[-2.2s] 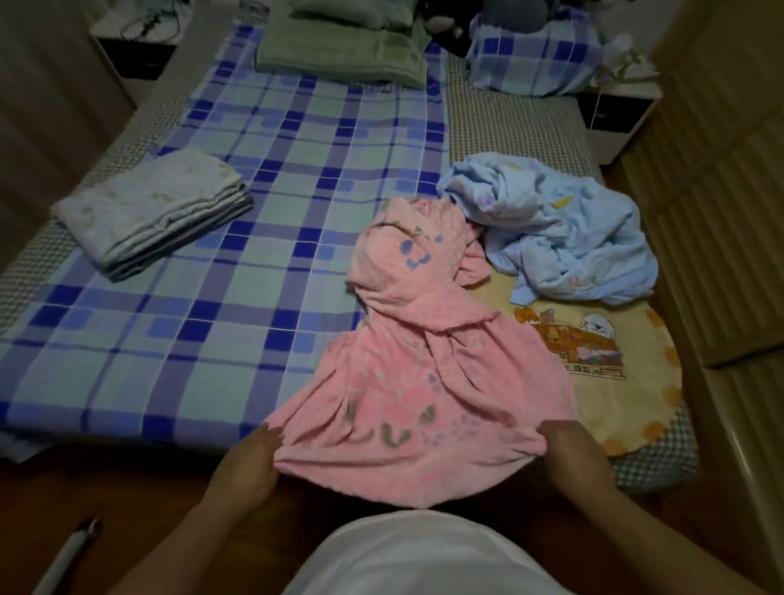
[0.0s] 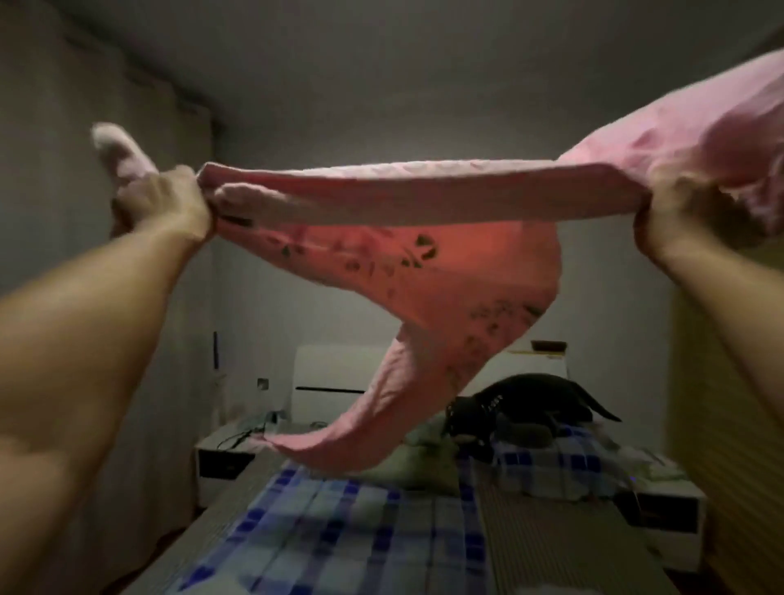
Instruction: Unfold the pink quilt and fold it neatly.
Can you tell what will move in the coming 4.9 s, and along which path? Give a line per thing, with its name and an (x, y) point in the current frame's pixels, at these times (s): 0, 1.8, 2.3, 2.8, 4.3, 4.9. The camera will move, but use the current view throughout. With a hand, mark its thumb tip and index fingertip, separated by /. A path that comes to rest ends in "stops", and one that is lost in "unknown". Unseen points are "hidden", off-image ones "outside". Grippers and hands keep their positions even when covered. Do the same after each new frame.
pink floral quilt: (447, 264) outside outside (347, 356) outside outside

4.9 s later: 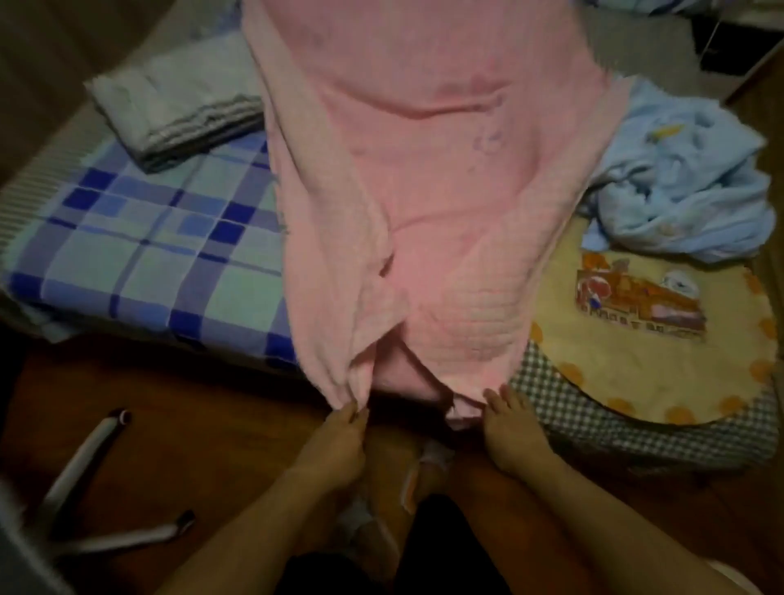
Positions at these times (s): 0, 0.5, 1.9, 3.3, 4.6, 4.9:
pink floral quilt: (423, 172) (434, 235) (380, 91) (424, 100) (436, 17) outside
left hand: (363, 439)/(368, 401) (411, 352)/(393, 327) (369, 313)/(374, 297) (401, 348)/(408, 365) (487, 198)/(525, 178) outside/(653, 10)
right hand: (487, 430)/(486, 413) (409, 352)/(435, 312) (402, 309)/(386, 291) (415, 356)/(398, 288) (567, 243)/(554, 179) outside

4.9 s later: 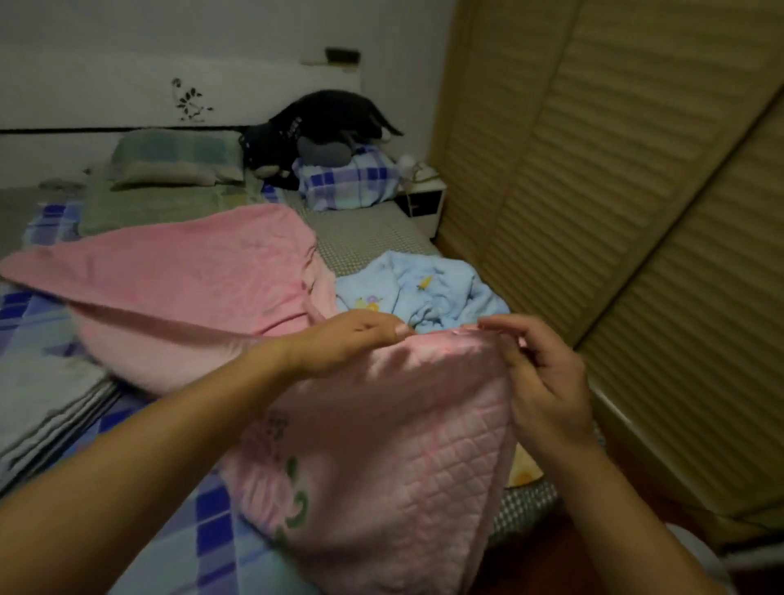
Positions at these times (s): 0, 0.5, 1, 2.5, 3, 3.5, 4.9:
pink floral quilt: (325, 386) (319, 348) (277, 322) (405, 275) (384, 142) (390, 371) (389, 358)
left hand: (415, 330)/(404, 349) (316, 286)/(307, 303) (215, 323)/(211, 340) (131, 177)/(131, 174) (190, 116)/(198, 113) (356, 492)/(368, 491) (401, 446)/(399, 455)
right hand: (500, 337)/(479, 324) (601, 130)/(579, 124) (555, 108)/(539, 94) (538, 115)/(528, 119) (608, 127)/(597, 126) (552, 366)/(551, 368) (508, 351)/(498, 351)

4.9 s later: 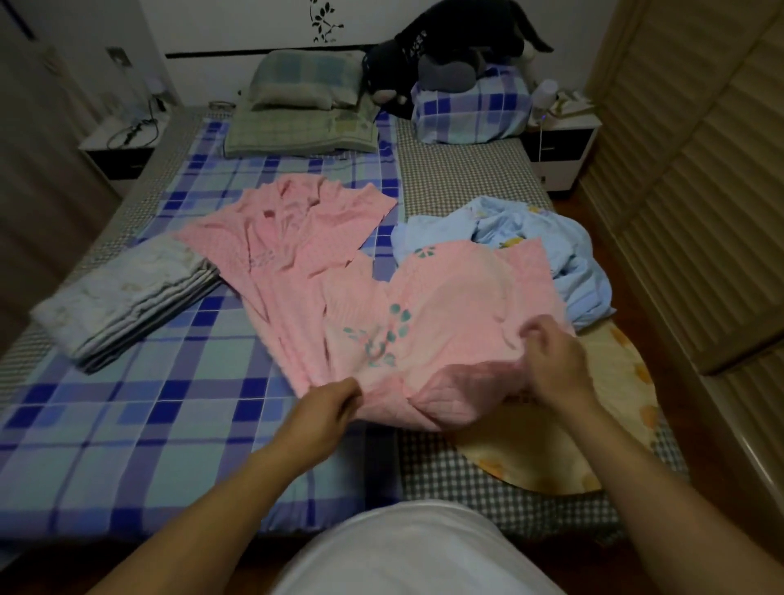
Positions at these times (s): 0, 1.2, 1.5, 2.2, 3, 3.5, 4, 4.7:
pink floral quilt: (374, 307) (356, 280) (347, 298) (347, 320) (354, 390) outside (331, 243) (380, 333)
left hand: (358, 398)/(353, 407) (337, 336)/(334, 331) (319, 379)/(304, 383) (255, 364)/(251, 368) (251, 465)/(252, 469) outside (198, 312)/(206, 308) (258, 468)/(265, 465)
right hand: (530, 338)/(518, 335) (608, 104)/(616, 93) (578, 161)/(581, 157) (495, 268)/(500, 276) (509, 486)/(537, 486) outside (564, 294)/(557, 253) (550, 411)/(555, 412)

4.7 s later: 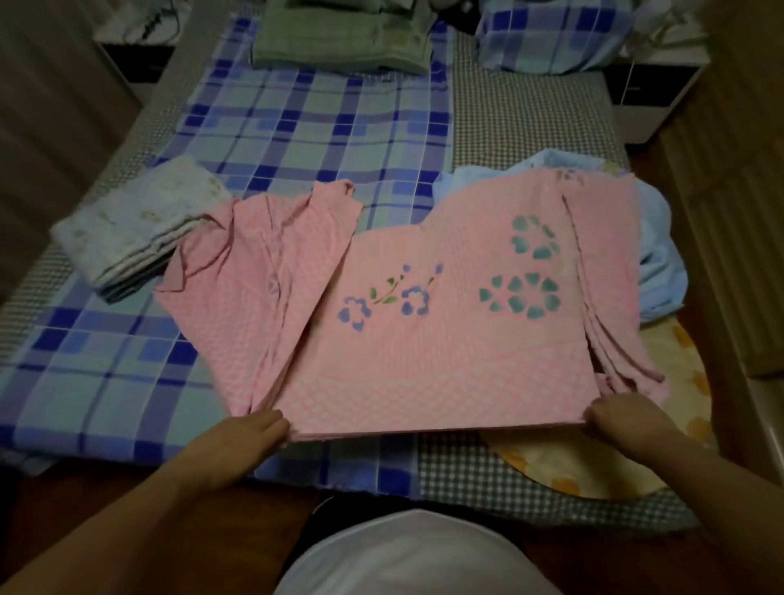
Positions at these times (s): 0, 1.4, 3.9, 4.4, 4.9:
pink floral quilt: (416, 313) (279, 301) (295, 359) outside (293, 274)
left hand: (274, 446)/(281, 444) (279, 408)/(280, 396) (194, 433)/(184, 437) unknown
right hand: (598, 425)/(603, 427) (293, 400)/(290, 392) (405, 404)/(426, 419) unknown

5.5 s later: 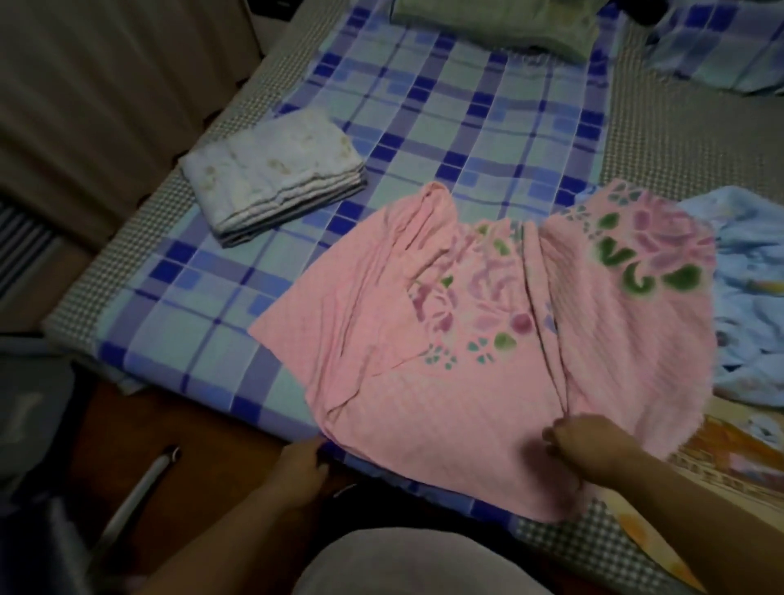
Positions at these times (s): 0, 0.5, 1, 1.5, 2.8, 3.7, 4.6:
pink floral quilt: (490, 343) (434, 330) (457, 293) (475, 311) (479, 325) (434, 318) outside
left hand: (322, 467)/(331, 449) (271, 317)/(263, 340) (397, 316)/(389, 328) (405, 335)/(414, 341) (416, 364)/(421, 346) (160, 288)/(181, 280) outside
right hand: (547, 447)/(553, 442) (402, 340)/(423, 344) (419, 313)/(442, 321) (409, 336)/(424, 346) (420, 332)/(421, 361) (430, 440)/(428, 428) outside

